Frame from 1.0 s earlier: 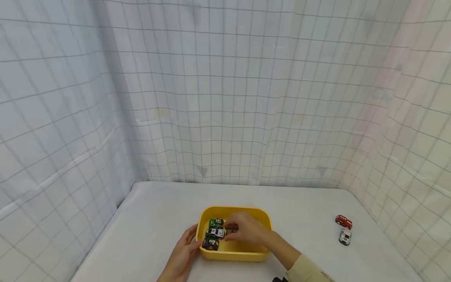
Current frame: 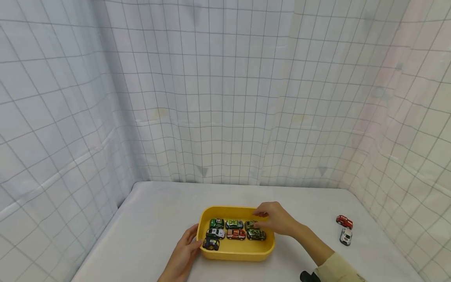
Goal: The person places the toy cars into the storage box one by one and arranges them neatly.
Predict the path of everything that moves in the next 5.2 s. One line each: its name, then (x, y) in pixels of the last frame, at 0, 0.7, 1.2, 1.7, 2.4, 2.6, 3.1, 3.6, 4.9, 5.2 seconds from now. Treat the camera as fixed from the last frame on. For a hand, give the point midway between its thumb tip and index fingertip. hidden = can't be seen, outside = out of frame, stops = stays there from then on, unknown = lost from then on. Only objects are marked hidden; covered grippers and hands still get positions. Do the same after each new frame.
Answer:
white and pink toy car: (346, 237) (346, 237) (346, 237) (346, 237) (346, 237) (346, 237) (346, 237) (342, 233) (319, 223) (314, 222)
right hand: (246, 220) (269, 214) (286, 213) (300, 213) (327, 221) (331, 224) (341, 232) (338, 234) (313, 225) (307, 224)

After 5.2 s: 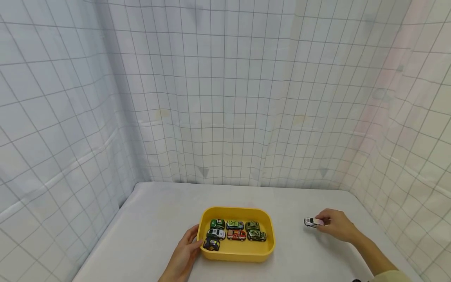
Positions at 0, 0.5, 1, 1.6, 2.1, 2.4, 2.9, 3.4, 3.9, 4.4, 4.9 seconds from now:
white and pink toy car: (314, 222) (302, 221) (294, 219) (280, 221) (268, 223) (264, 225) (258, 227) (252, 230) (245, 233) (235, 235) (231, 241)
right hand: (308, 225) (297, 223) (288, 222) (275, 224) (262, 226) (257, 227) (252, 230) (246, 232) (239, 236) (230, 239) (225, 242)

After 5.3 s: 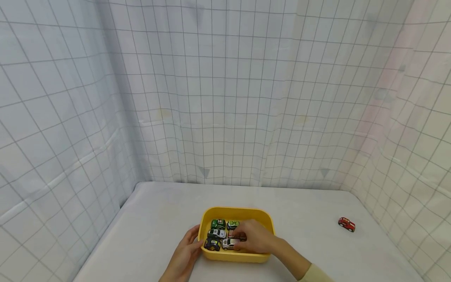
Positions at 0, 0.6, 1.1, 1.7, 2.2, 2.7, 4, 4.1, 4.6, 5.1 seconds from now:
right hand: (224, 242) (227, 239) (238, 233) (253, 226) (267, 220) (278, 218) (309, 215) (312, 216) (326, 215) (337, 219)

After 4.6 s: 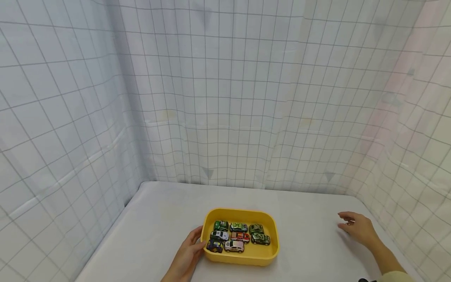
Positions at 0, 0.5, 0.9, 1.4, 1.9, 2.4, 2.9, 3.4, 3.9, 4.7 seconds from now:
red toy van: hidden (352, 227) (353, 227) (350, 225) (337, 222) (325, 222) (310, 218) (286, 218) (259, 227) (254, 245)
right hand: (330, 220) (342, 224) (342, 227) (339, 223) (325, 220) (313, 222) (298, 218) (273, 219) (247, 229) (242, 245)

